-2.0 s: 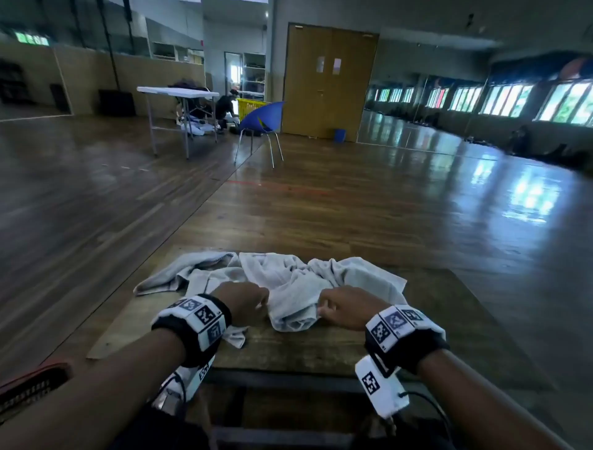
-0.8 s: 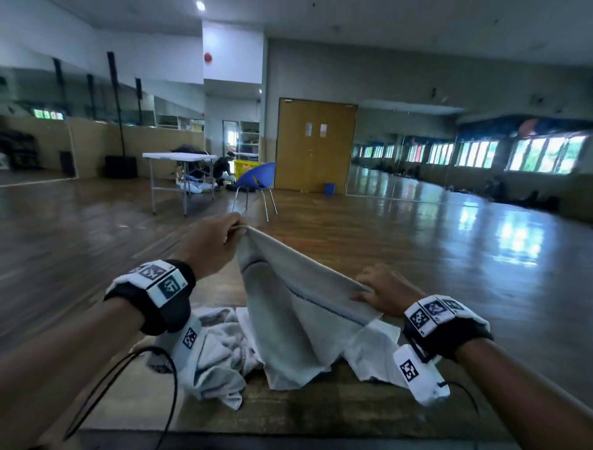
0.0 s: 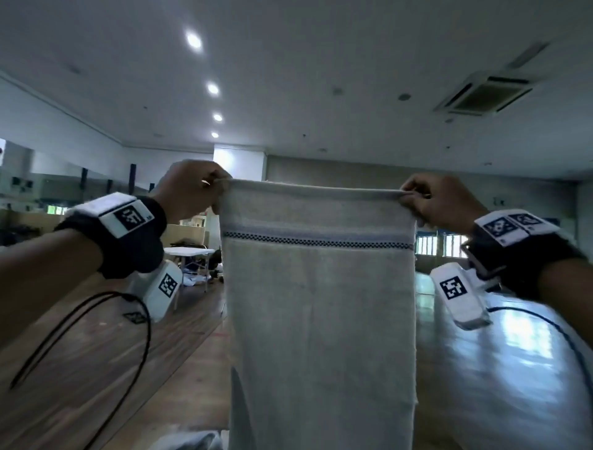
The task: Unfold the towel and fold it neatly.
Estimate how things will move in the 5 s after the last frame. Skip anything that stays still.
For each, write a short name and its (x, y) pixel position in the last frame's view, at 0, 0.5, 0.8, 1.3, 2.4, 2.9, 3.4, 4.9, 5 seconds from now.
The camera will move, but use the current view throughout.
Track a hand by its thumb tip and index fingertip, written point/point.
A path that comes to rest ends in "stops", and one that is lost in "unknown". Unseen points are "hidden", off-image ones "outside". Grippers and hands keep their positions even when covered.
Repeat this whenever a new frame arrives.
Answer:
light grey towel with checkered stripe: (320, 320) (299, 350) (300, 346) (307, 388) outside outside outside outside outside
left hand: (220, 183)/(229, 187) (236, 247)/(233, 244) (235, 226)/(235, 225) (233, 270)/(234, 267) outside outside outside outside outside
right hand: (401, 198)/(400, 198) (379, 256)/(377, 255) (382, 237)/(379, 235) (399, 286)/(393, 285) outside outside outside outside outside

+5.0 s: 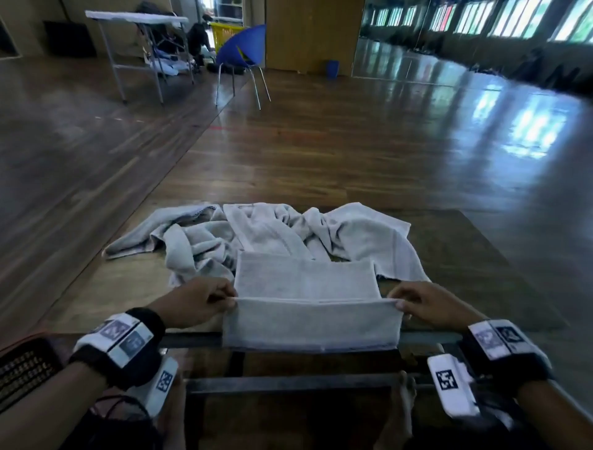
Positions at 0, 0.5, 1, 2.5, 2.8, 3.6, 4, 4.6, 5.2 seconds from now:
light grey towel with checkered stripe: (312, 304) (310, 294) (309, 288) (329, 291) (331, 292) (329, 290) (328, 296) (327, 302) (329, 304)
left hand: (234, 302)/(234, 301) (242, 259)/(246, 257) (244, 256)/(242, 256) (257, 318)/(259, 319) (270, 313)/(268, 313) (293, 323)/(285, 316) (304, 287)/(302, 285) (319, 308)/(313, 275) (299, 317)/(285, 264)
right hand: (395, 303)/(389, 304) (372, 272)/(370, 270) (376, 261)/(371, 259) (409, 325)/(411, 319) (413, 324)/(409, 314) (381, 327)/(385, 326) (345, 286)/(345, 281) (330, 306)/(339, 273) (364, 308)/(379, 273)

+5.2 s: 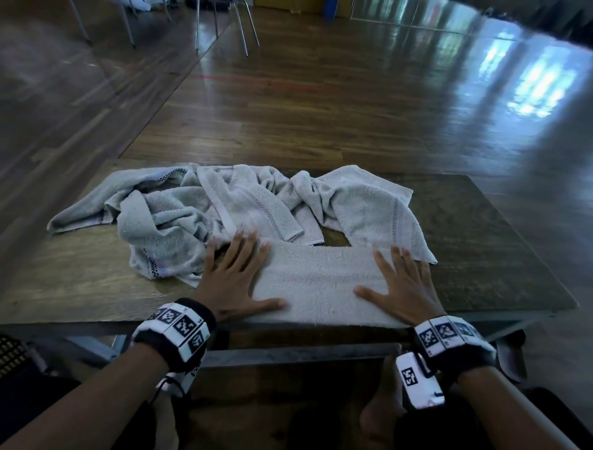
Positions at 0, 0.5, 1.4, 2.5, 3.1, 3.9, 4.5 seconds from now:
light grey towel with checkered stripe: (318, 284) (316, 284) (321, 288) (315, 277) (321, 282) (325, 297) (320, 305)
left hand: (283, 300)/(267, 238) (296, 282)/(304, 258) (239, 303)/(221, 312) (333, 319)/(334, 307) (343, 345)/(345, 329) (311, 302)/(294, 300) (291, 265)/(294, 262)
right hand: (358, 288)/(376, 248) (331, 287)/(327, 260) (245, 234)/(242, 220) (354, 239)/(352, 238) (365, 261)/(364, 255) (346, 270)/(325, 272) (350, 267)/(351, 266)

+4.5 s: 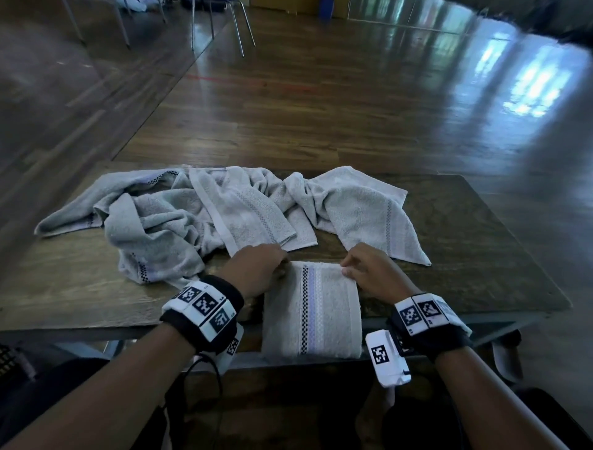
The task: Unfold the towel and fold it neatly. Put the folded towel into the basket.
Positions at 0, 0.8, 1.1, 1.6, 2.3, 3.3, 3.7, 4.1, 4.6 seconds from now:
light grey towel with checkered stripe: (312, 309) (314, 308) (315, 309) (313, 306) (316, 298) (317, 299) (314, 301) (266, 375) hidden
left hand: (283, 268)/(286, 265) (278, 259)/(282, 261) (296, 267)/(301, 264) (284, 258)/(289, 257) (311, 274)/(303, 248) (288, 282)/(264, 302) (282, 292)/(274, 282) (213, 386)/(220, 373) unknown
right hand: (343, 270)/(344, 269) (344, 262)/(346, 263) (345, 262)/(346, 264) (344, 261)/(342, 262) (323, 280)/(332, 253) (341, 280)/(366, 301) (349, 290)/(352, 278) (322, 375)/(305, 344) outside

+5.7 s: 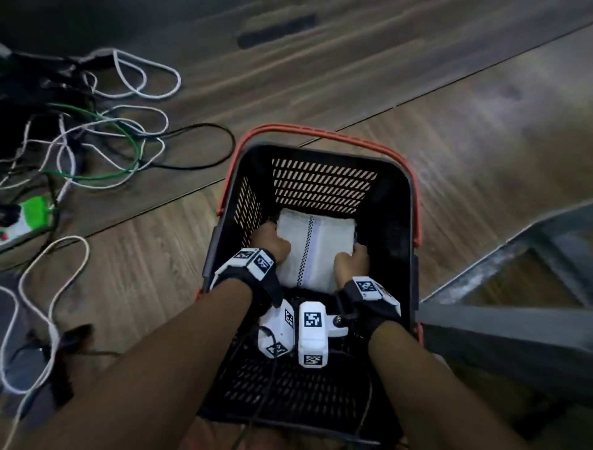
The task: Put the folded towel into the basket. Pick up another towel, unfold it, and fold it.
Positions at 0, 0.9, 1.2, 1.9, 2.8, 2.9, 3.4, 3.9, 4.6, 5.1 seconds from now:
light grey towel with checkered stripe: (313, 251) (312, 249) (329, 278) stops
left hand: (278, 240)/(277, 232) (301, 263)/(288, 251) (290, 260)/(257, 245) unknown
right hand: (345, 259)/(349, 243) (325, 258)/(336, 258) (399, 298)/(406, 301) unknown

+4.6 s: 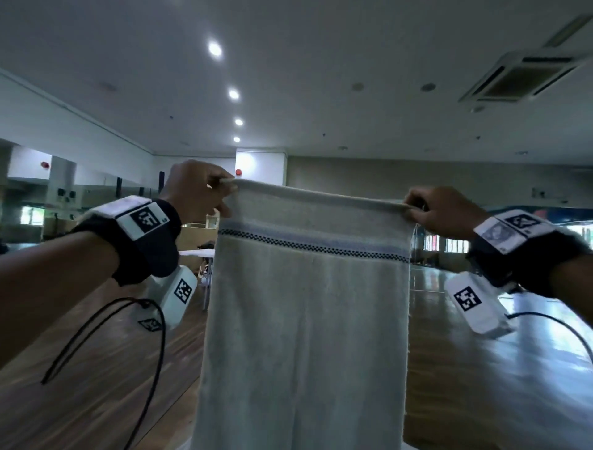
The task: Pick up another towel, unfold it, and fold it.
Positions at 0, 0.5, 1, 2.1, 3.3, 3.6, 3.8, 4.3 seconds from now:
light grey towel with checkered stripe: (308, 320) (328, 347) (336, 326) outside outside outside outside outside
left hand: (235, 186)/(237, 186) (255, 242)/(252, 241) (259, 207)/(259, 206) outside outside outside outside outside
right hand: (404, 212)/(403, 211) (416, 246)/(415, 243) (427, 214)/(425, 211) outside outside outside outside outside

